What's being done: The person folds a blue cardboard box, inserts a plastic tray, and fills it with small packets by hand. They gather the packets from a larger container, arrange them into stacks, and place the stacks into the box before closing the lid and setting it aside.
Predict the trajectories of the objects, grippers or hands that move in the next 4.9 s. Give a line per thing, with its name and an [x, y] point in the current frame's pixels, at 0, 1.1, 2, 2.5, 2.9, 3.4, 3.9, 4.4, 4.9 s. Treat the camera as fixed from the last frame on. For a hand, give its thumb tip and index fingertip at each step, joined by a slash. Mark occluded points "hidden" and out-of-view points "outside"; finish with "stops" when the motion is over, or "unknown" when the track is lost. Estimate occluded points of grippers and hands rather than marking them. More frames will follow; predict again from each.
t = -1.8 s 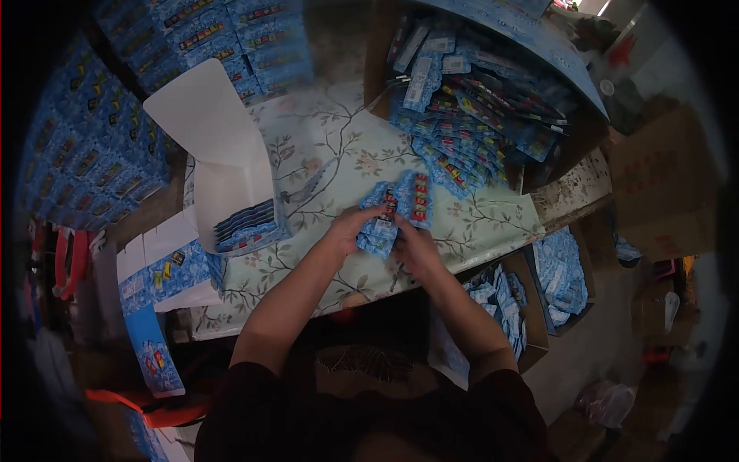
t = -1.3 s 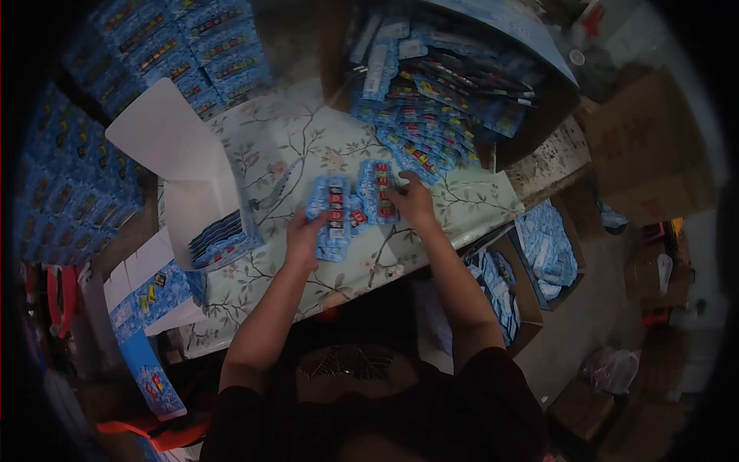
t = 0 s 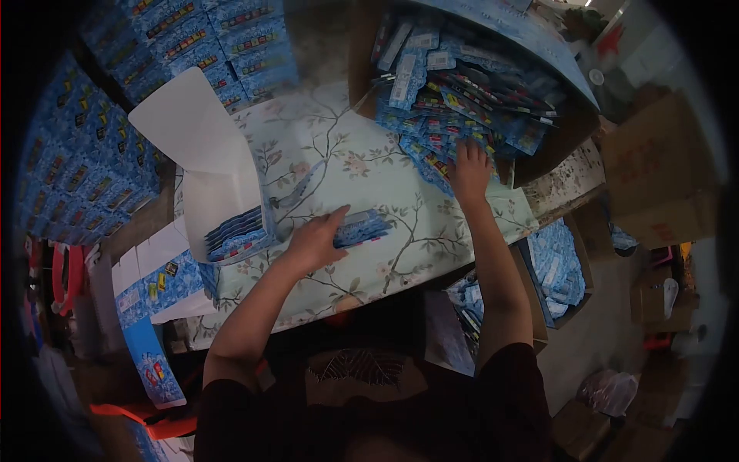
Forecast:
stack of blue packets: [359, 229] [358, 227] [343, 200] [318, 219] [335, 222] [359, 229] [354, 220] [352, 225] [339, 241]
handful of blue packets: hidden [534, 106] [430, 199] [376, 201] [351, 216] hidden hidden hidden hidden
left hand: [344, 250]/[347, 205] [345, 244]/[340, 219] [349, 212]/[336, 202] [326, 215]/[320, 207] [339, 226]/[326, 204] [363, 247]/[340, 190] [363, 262]/[342, 198] [359, 266]/[327, 219] [347, 265]/[302, 204]
right hand: [457, 160]/[461, 142] [528, 96]/[529, 106] [443, 216]/[447, 208] [395, 221]/[396, 206] [379, 232]/[396, 220] [380, 238]/[382, 232] [365, 246]/[364, 231] [355, 174]/[350, 173] [364, 277]/[353, 212]

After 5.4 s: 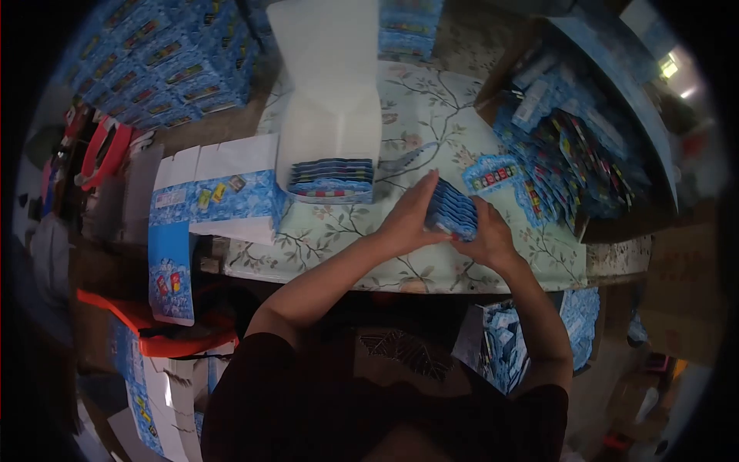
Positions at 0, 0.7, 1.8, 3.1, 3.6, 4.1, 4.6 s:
stack of blue packets: [451, 210] [321, 131] [335, 140] stops
stack of blue packets: hidden hidden [539, 94] [403, 182] [412, 186] [425, 217] [433, 234]
left hand: [443, 236]/[431, 170] [341, 182]/[333, 168] [413, 248]/[425, 236] [397, 202]/[396, 200] [398, 206]/[398, 187] [404, 225]/[409, 212] [413, 247]/[419, 206]
right hand: [456, 241]/[475, 195] [338, 154]/[343, 110] [534, 92]/[547, 106] [478, 152]/[492, 137] [486, 126]/[480, 113] [440, 142]/[446, 132] [477, 179]/[476, 156]

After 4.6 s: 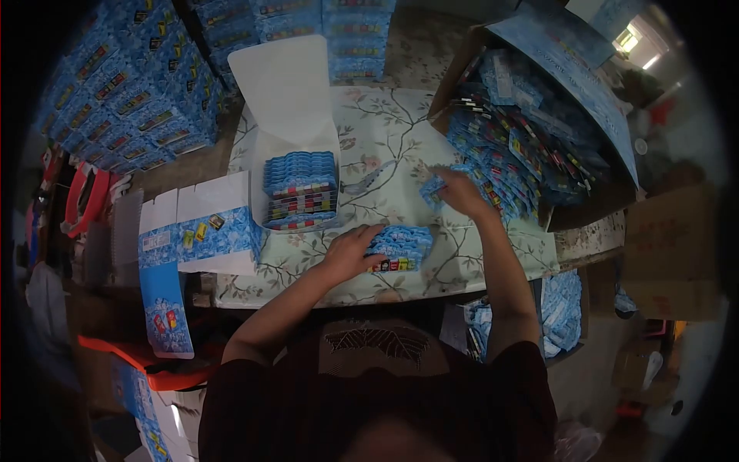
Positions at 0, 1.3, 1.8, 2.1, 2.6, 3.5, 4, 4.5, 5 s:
blue cardboard box with white interior: [298, 187] [298, 187] [311, 190] [345, 205] [350, 203] [353, 199] [347, 203] [347, 206] [288, 142]
stack of blue packets: [398, 247] [277, 121] hidden hidden hidden hidden hidden hidden hidden
left hand: [381, 262]/[382, 224] [259, 182]/[241, 163] [270, 193]/[268, 194] [302, 200]/[297, 201] [313, 153]/[316, 155] [317, 158]/[322, 143] [338, 262]/[338, 218] [329, 263]/[336, 240] [267, 218]/[264, 203]
right hand: [434, 190]/[431, 169] [295, 138]/[298, 103] [355, 184]/[370, 193] [398, 188]/[409, 203] [394, 157]/[388, 163] [391, 159]/[384, 151] [371, 260]/[368, 224] [372, 258]/[366, 238] [316, 175]/[300, 163]

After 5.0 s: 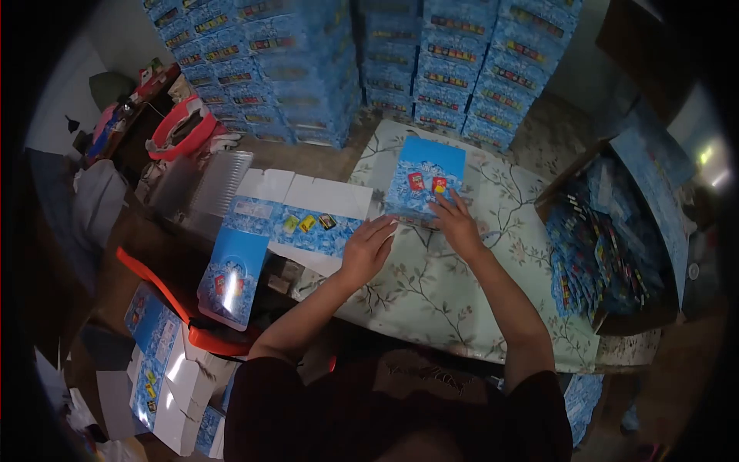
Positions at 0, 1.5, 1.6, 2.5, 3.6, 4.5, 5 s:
blue cardboard box with white interior: [425, 181] [381, 136] stops
blue cardboard box with white interior: [286, 223] [288, 230] [284, 231] [465, 266] [477, 264] [473, 264] [517, 194]
left hand: [391, 242]/[396, 228] [259, 215]/[241, 210] [250, 205]/[233, 201] [465, 275]/[480, 263] [488, 280]/[474, 276] [459, 230]/[463, 215] [503, 237]/[506, 223]
right hand: [439, 221]/[431, 205] [346, 272]/[348, 249] [347, 271]/[349, 246] [510, 305]/[506, 301] [494, 322]/[516, 302] [490, 274]/[485, 254] [572, 250]/[566, 239]

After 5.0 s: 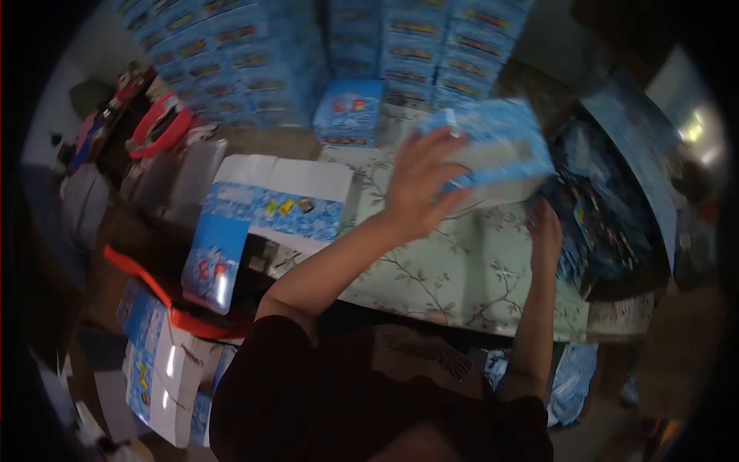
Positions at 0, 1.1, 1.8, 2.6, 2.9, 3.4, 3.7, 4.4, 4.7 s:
blue cardboard box with white interior: [485, 156] [457, 227] [431, 225] [446, 227] [445, 227] [435, 207] stops
clear ribbed plastic tray: hidden [152, 179] [340, 182] [446, 234] [444, 234] [435, 214] stops
clear ribbed plastic tray: hidden [157, 185] [341, 180] [277, 153] [281, 147] stops
blue packet with colorful label: hidden hidden hidden hidden hidden [575, 224] [507, 250] stops
stack of blue packets: hidden hidden hidden hidden hidden hidden hidden [586, 213] [533, 257]
left hand: [460, 190]/[460, 174] [167, 180]/[166, 179] [333, 206]/[338, 202] [291, 159]/[260, 152] [409, 228]/[406, 203] [396, 193]/[396, 167] [454, 248]/[467, 234] [479, 281]/[489, 269] [499, 225]/[500, 239]
right hand: [548, 210]/[541, 200] [484, 239]/[480, 232] [439, 199]/[444, 188] [498, 226]/[504, 226] [523, 212]/[529, 221] [584, 233]/[574, 232] [599, 256]/[579, 248] [602, 230]/[598, 228] [541, 269]/[541, 259]

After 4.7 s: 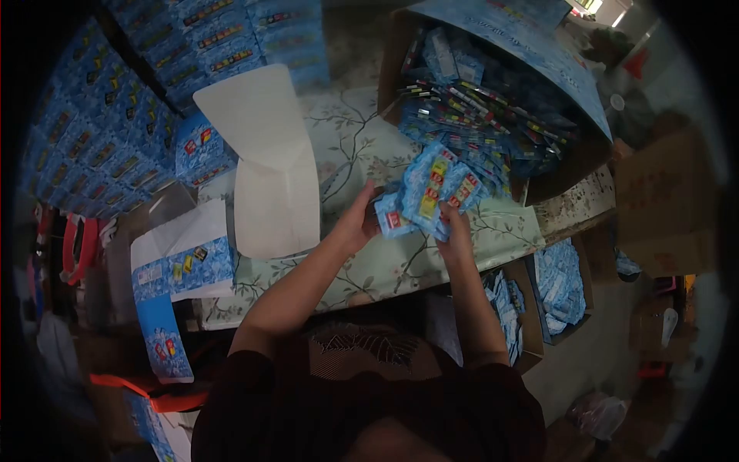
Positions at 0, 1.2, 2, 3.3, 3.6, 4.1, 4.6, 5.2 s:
stack of blue packets: [430, 194] [396, 232] [398, 228] [408, 244] [407, 244] [407, 237] [393, 254] [391, 264]
handful of blue packets: hidden hidden hidden [463, 120] [437, 182] [387, 191] stops
blue packet with colorful label: hidden hidden hidden hidden hidden hidden [426, 229] [403, 235]
left hand: [370, 182]/[387, 192] [376, 261]/[366, 210] [383, 253]/[374, 202] [387, 266]/[394, 227] [382, 264]/[389, 227] [379, 262]/[389, 223] [367, 276]/[379, 231] [368, 281]/[380, 245]
right hand: [444, 203]/[443, 191] [434, 206]/[427, 201] [402, 192]/[403, 177] [475, 128]/[477, 132] [442, 193]/[445, 190] [448, 188]/[465, 177] [440, 224]/[443, 210] [403, 224]/[400, 209]

